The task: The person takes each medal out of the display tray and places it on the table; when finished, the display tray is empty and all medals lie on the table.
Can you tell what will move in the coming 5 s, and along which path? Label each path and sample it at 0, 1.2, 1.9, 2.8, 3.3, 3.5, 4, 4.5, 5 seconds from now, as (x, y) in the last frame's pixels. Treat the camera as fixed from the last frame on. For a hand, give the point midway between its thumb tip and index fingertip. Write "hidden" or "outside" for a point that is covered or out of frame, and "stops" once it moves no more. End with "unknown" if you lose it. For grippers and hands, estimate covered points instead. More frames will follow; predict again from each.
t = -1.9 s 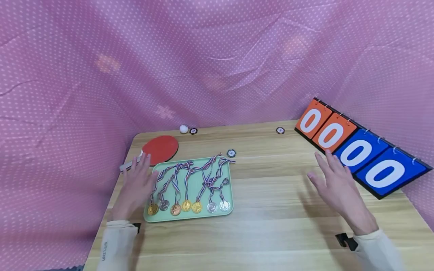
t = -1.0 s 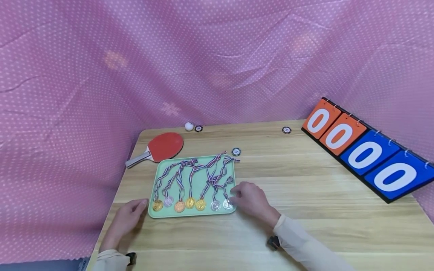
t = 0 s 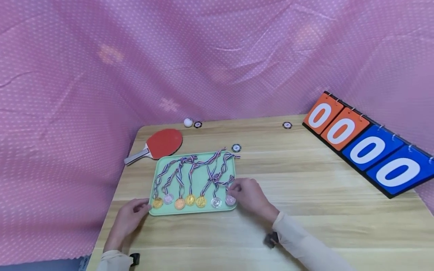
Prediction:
silver medal with striped ribbon: (231, 200) (292, 133) (330, 177) (334, 190) stops
right hand: (226, 192) (288, 127) (324, 170) (327, 183) (324, 172) (289, 171) (223, 196) (216, 193) (216, 192)

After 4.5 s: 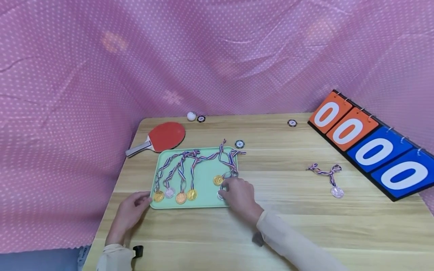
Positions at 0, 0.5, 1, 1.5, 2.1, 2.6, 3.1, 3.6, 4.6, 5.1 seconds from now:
silver medal with striped ribbon: (221, 195) (221, 194) (239, 190) (272, 162) (306, 151) (316, 184) (320, 190) stops
right hand: (218, 189) (218, 188) (236, 182) (268, 152) (302, 143) (312, 178) (313, 183) (314, 179) (215, 175) (220, 176)

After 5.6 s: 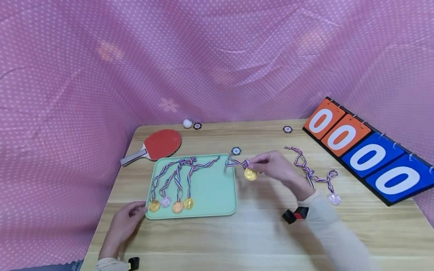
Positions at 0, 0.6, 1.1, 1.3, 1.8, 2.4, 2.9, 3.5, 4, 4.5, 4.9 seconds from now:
gold medal with striped ribbon: (251, 174) (284, 130) (292, 181) (296, 189) (300, 194) stops
gold medal with striped ribbon: (189, 203) (189, 203) (189, 203) (189, 203) (189, 203) (189, 203) (189, 203) (189, 203) (189, 202) (204, 190) (248, 145)
right hand: (245, 165) (283, 125) (290, 173) (292, 182) (295, 186) (299, 179) (233, 190) (184, 195) (185, 194) (200, 181) (243, 138)

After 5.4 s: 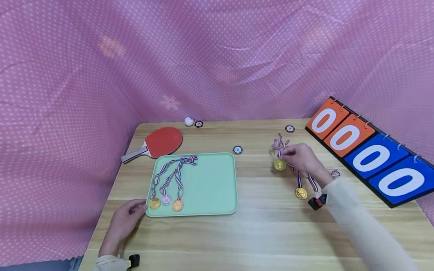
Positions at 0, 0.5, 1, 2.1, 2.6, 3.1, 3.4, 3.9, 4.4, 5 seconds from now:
gold medal with striped ribbon: (279, 163) (286, 183) (287, 188) hidden (289, 190) stops
bronze medal with striped ribbon: (178, 205) (178, 205) (178, 205) (178, 205) (178, 205) (178, 205) (179, 204) (182, 202) (200, 193) (237, 155)
right hand: (276, 157) (281, 178) (283, 182) (256, 175) (187, 194) (175, 199) (178, 198) (179, 194) (196, 186) (231, 149)

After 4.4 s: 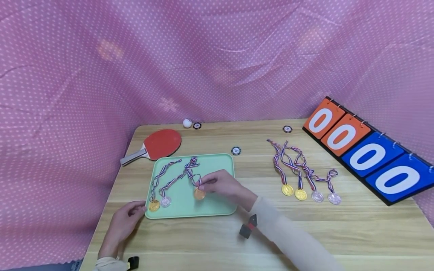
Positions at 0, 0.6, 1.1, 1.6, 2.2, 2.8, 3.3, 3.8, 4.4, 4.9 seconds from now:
bronze medal with striped ribbon: (199, 193) (235, 156) (250, 125) (269, 106) (279, 173) (276, 190) stops
silver medal with striped ribbon: (165, 202) (169, 199) (200, 186) (210, 178) stops
left hand: (144, 202) (144, 202) (144, 202) (144, 202) (144, 202) (144, 202) (141, 196) (200, 176) (214, 173) (206, 173)
right hand: (195, 187) (230, 149) (245, 117) (264, 100) (274, 165) (271, 185) (271, 186) (273, 179) (253, 147) (256, 151)

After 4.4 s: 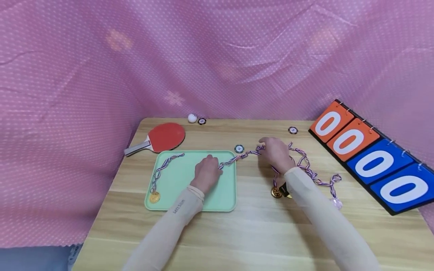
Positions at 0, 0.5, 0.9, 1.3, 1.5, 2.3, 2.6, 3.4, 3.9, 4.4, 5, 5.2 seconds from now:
silver medal with striped ribbon: (214, 173) (213, 174) (213, 175) (230, 178) (229, 179) (261, 144) (262, 126) (263, 184) (262, 188) stops
left hand: (216, 170) (207, 169) (212, 165) (233, 168) (235, 170) (167, 186) (137, 192) (143, 195) stops
right hand: (257, 146) (260, 151) (259, 149) (229, 177) (231, 176) (259, 139) (262, 122) (261, 178) (259, 184) (257, 181) (187, 185) (164, 188)

